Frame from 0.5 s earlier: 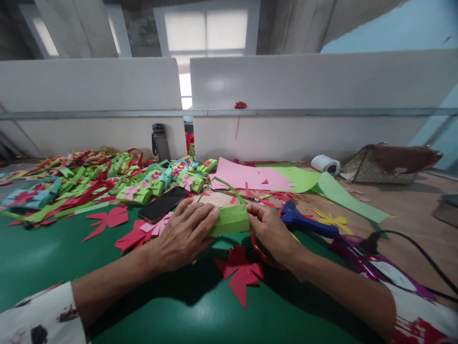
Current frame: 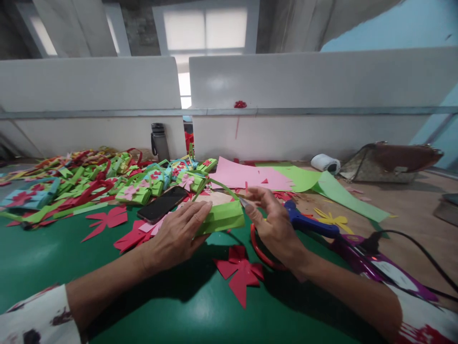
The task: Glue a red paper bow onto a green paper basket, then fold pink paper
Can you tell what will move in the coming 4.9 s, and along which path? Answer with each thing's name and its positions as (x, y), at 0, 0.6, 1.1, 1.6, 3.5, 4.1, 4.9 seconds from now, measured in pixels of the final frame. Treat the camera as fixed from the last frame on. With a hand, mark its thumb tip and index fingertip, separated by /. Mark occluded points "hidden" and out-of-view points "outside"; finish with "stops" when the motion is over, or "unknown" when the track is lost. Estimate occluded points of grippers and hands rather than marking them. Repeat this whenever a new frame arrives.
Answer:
blue and red glue gun: (302, 220) (302, 220) (302, 220) (302, 220) (301, 197) (276, 215) (268, 229)
left hand: (208, 230)/(215, 204) (208, 234)/(218, 210) (204, 236)/(217, 218) (204, 236)/(219, 218) (204, 227)/(208, 206) (202, 225)/(207, 206) (204, 227)/(211, 207)
right hand: (243, 206)/(243, 194) (228, 231)/(225, 205) (236, 225)/(224, 207) (233, 227)/(225, 207) (288, 219)/(298, 227) (264, 236)/(263, 243) (257, 250)/(264, 261)

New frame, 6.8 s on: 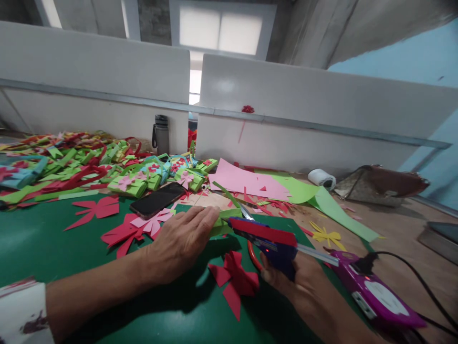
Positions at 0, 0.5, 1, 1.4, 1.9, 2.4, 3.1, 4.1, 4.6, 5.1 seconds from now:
green paper basket: (223, 223) (223, 223) (223, 223) (224, 224) (223, 224) (224, 225) (225, 227) (218, 217) (214, 216) (216, 220)
blue and red glue gun: (270, 240) (272, 241) (273, 240) (271, 241) (272, 241) (272, 242) (270, 245) (295, 245) (305, 245) (315, 248)
left hand: (204, 230)/(220, 213) (205, 231)/(220, 215) (206, 231)/(221, 214) (206, 231)/(222, 215) (208, 231)/(221, 213) (208, 232)/(222, 214) (207, 234)/(223, 215) (201, 227)/(216, 205) (199, 226)/(213, 204) (199, 228)/(213, 208)
right hand: (259, 259)/(259, 272) (260, 260)/(258, 268) (261, 260)/(262, 274) (259, 261)/(252, 261) stops

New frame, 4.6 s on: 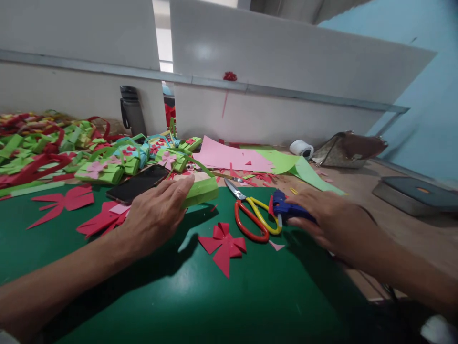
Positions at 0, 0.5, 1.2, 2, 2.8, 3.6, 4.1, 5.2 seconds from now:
green paper basket: (199, 192) (201, 195) (203, 196) (209, 200) (218, 205) (220, 208) (221, 209) (222, 212)
red paper bow: (223, 245) (222, 246) (215, 230) (213, 214) (221, 221) (225, 225) (227, 227) (224, 230)
left hand: (185, 203)/(197, 180) (185, 205)/(197, 183) (186, 205)/(199, 184) (193, 212)/(202, 191) (198, 223)/(212, 202) (190, 231)/(212, 221) (192, 237)/(214, 227) (193, 236)/(214, 224)
right hand: (290, 218)/(283, 212) (241, 251)/(246, 248) (234, 221)/(232, 226) (228, 209)/(224, 213) (230, 213)/(228, 202) stops

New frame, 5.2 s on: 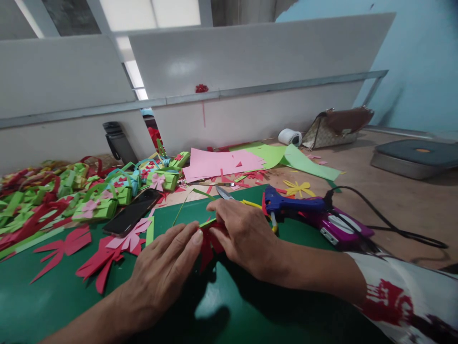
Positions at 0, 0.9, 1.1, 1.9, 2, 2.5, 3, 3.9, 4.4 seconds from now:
green paper basket: (208, 225) (207, 225) (206, 224) (205, 224) (206, 224) (205, 222) (197, 229) (212, 216) (211, 216)
red paper bow: (210, 244) (209, 242) (208, 241) (209, 245) (209, 245) (207, 240) (201, 232) (209, 230) (210, 229)
left hand: (186, 256)/(199, 240) (193, 250)/(201, 233) (194, 249)/(200, 233) (189, 252)/(201, 233) (189, 252)/(201, 234) (189, 247)/(198, 227) (184, 238)/(178, 200) (194, 239)/(196, 211) (193, 237)/(196, 212)
right hand: (216, 225)/(209, 216) (218, 223)/(205, 209) (217, 224)/(204, 210) (212, 224)/(209, 224) (212, 223)/(209, 224) (213, 222)/(207, 218) (212, 202)/(213, 186) (205, 222)/(211, 191) (212, 197)/(210, 191)

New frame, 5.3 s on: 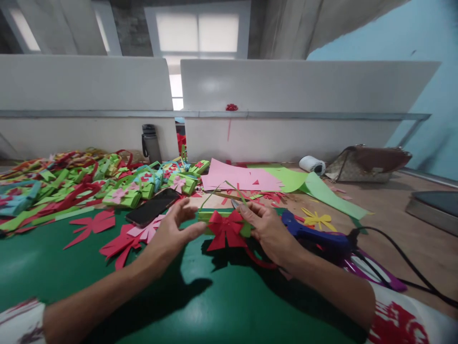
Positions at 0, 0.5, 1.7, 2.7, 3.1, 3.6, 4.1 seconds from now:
green paper basket: (223, 223) (217, 232) (223, 231) (221, 225) (223, 218) (215, 214) (215, 209)
red paper bow: (226, 229) (219, 239) (228, 235) (224, 225) (226, 222) (216, 218) (216, 212)
left hand: (205, 222)/(192, 199) (221, 234)/(205, 209) (204, 211)/(211, 219) (203, 219)/(200, 215) (206, 224)/(203, 210) (198, 214)/(197, 209) (194, 210)/(196, 209)
right hand: (236, 205)/(238, 214) (229, 215)/(233, 225) (233, 208)/(233, 211) (230, 217)/(230, 204) (230, 220)/(231, 204) (232, 224)/(231, 198) (235, 216)/(241, 213)

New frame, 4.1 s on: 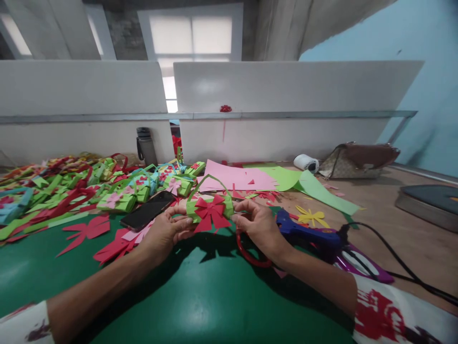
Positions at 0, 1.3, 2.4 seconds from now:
green paper basket: (210, 210) (212, 210) (184, 183)
red paper bow: (211, 213) (214, 212) (185, 184)
left hand: (189, 212)/(191, 211) (198, 219)/(190, 224) unknown
right hand: (229, 216)/(235, 213) (233, 218)/(243, 226) (192, 189)/(195, 187)

